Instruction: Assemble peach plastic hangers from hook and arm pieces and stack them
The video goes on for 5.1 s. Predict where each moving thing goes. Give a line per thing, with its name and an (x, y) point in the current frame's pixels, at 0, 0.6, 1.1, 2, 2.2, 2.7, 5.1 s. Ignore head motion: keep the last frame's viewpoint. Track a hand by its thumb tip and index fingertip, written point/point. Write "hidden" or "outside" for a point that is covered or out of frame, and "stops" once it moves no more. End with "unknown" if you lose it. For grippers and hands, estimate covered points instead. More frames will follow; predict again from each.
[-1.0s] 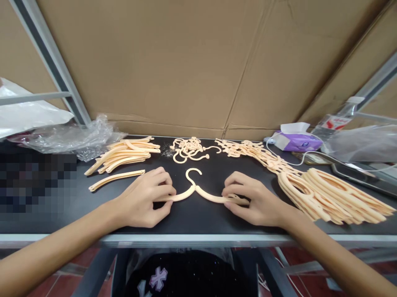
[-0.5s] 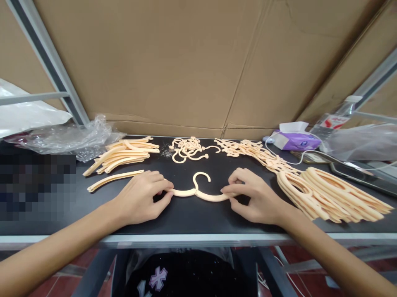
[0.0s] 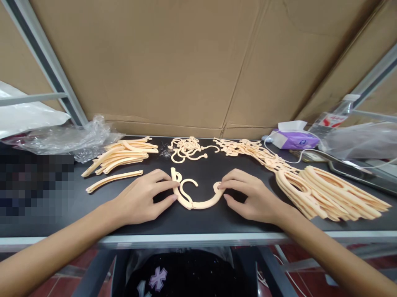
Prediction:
left hand: (175, 196)/(181, 187) (178, 201)/(188, 191) (178, 201)/(190, 194) (190, 215)/(190, 191) (187, 206)/(192, 190) (182, 209)/(197, 189) (184, 201)/(197, 193)
right hand: (227, 194)/(218, 192) (224, 195)/(210, 194) (223, 195)/(207, 194) (223, 196)/(206, 195) (223, 196)/(206, 195) (217, 206)/(208, 176) (312, 191)/(317, 184)

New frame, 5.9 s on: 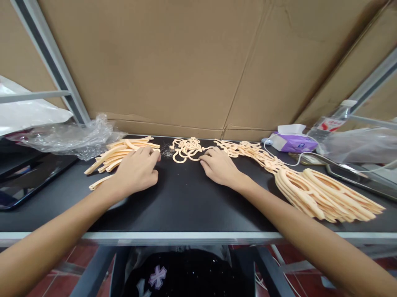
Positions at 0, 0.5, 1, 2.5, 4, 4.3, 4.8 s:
peach hanger arm piece: (100, 182) (139, 172) (157, 169) (175, 175) (164, 175) stops
peach hanger hook piece: (195, 159) (195, 159) (195, 159) (203, 160) (172, 146) (175, 140) (170, 145)
left hand: (152, 168)/(157, 162) (136, 171)/(145, 172) (157, 167)/(162, 171) (176, 176)/(179, 176) (177, 164)/(179, 170) (177, 156)/(177, 159) (173, 156)/(171, 158)
right hand: (202, 161)/(200, 163) (205, 159)/(200, 164) (240, 147)/(235, 147) (213, 159)/(204, 158) (177, 157)/(178, 157) (171, 150)/(177, 149) (172, 157)/(178, 152)

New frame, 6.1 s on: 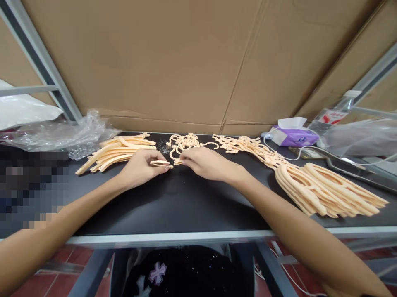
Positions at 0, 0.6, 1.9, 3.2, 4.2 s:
peach hanger arm piece: (178, 163) (180, 170) (180, 172) (176, 173) hidden
peach hanger hook piece: (161, 163) (168, 173) (168, 171) (169, 164) (170, 162)
left hand: (170, 168)/(167, 168) (173, 173)/(175, 177) (175, 175)/(175, 177) (173, 171)/(172, 172) (175, 169)/(172, 171)
right hand: (185, 161)/(185, 167) (188, 167)/(186, 173) (186, 167)/(181, 171) (182, 173)/(180, 174) (180, 170)/(182, 172)

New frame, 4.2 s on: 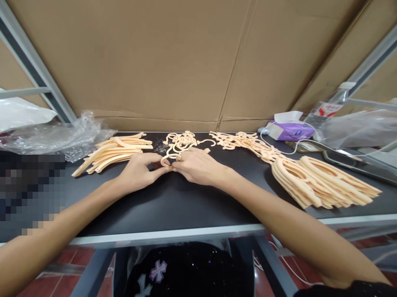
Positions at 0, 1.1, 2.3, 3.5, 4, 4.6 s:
peach hanger arm piece: hidden (170, 153) (105, 136) (96, 144) (95, 142) (160, 169)
peach hanger hook piece: (166, 161) (157, 131) (141, 113) (142, 131) (144, 129) (174, 160)
peach hanger arm piece: hidden hidden hidden (149, 142) (170, 148) (190, 156)
left hand: (171, 168)/(168, 170) (166, 155)/(167, 158) (145, 142)/(139, 134) (140, 149)/(138, 149) (140, 145)/(139, 147) (169, 172)/(161, 177)
right hand: (176, 168)/(179, 171) (175, 156)/(168, 146) (159, 159)/(155, 157) (161, 142)/(160, 144) (191, 143)/(187, 147) (194, 147)/(193, 152)

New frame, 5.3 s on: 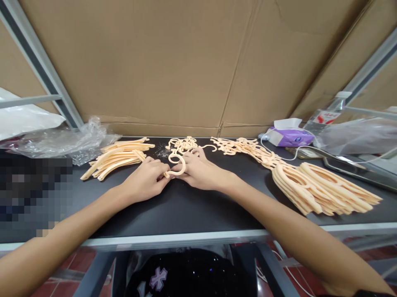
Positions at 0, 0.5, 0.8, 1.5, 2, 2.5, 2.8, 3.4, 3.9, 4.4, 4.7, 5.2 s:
peach hanger arm piece: (166, 174) hidden hidden hidden hidden hidden hidden hidden hidden (134, 166) stops
peach hanger hook piece: (178, 164) (167, 147) (173, 150) (171, 149) (175, 167) (171, 176) (165, 172) (163, 171) (170, 174) (169, 175) (167, 174) (170, 171)
peach hanger arm piece: (184, 162) (179, 163) (180, 161) (180, 163) (180, 166) (180, 168) (179, 169) (179, 169) (177, 168) (177, 169) (177, 169) (180, 171)
left hand: (171, 176)/(164, 182) (167, 167)/(171, 154) (171, 167)/(173, 165) (171, 167)/(171, 171) (171, 174)/(174, 173) (169, 173)/(175, 171) (171, 173)/(174, 171) (171, 173)/(168, 174) (172, 176)/(169, 177) (171, 175)/(171, 178) (172, 175)/(169, 180) (173, 178)/(171, 184)
right hand: (175, 175)/(177, 179) (185, 164)/(186, 168) (186, 164)/(187, 166) (185, 164)/(185, 168) (186, 166)/(185, 168) (187, 165)/(184, 167) (188, 166)/(185, 168) (189, 165)/(187, 168) (186, 165)/(186, 168) (188, 165)/(187, 168) (188, 166)/(188, 169) (187, 169)/(187, 173)

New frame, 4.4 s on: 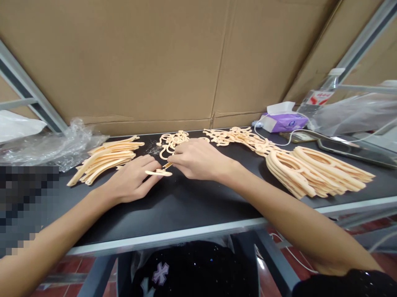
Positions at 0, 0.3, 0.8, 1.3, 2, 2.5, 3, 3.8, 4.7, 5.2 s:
peach hanger arm piece: (120, 167) (122, 168) (123, 169) (124, 170) (122, 172) hidden hidden (156, 164) (160, 166) (161, 174)
peach hanger hook piece: (159, 173) (157, 172) (160, 169) (161, 169) (166, 172) (165, 172) (164, 168) (158, 149) (164, 140) (167, 155)
peach hanger arm piece: (167, 166) (168, 167) (170, 168) hidden hidden hidden hidden (167, 166) (172, 160) (193, 174)
left hand: (161, 173)/(162, 176) (161, 173)/(160, 179) (163, 177)/(162, 182) (164, 177)/(163, 185) (165, 179)/(168, 180) (165, 177)/(167, 178) (164, 174)/(165, 176) (163, 167)/(162, 166) (159, 169)/(162, 162) (161, 176)/(167, 172)
right hand: (178, 161)/(178, 164) (178, 162)/(179, 165) (178, 165)/(178, 170) (178, 164)/(179, 170) (179, 167)/(177, 173) (178, 168)/(178, 173) (180, 169)/(177, 174) (170, 167)/(174, 172) (175, 162)/(185, 170) (188, 147)/(195, 156)

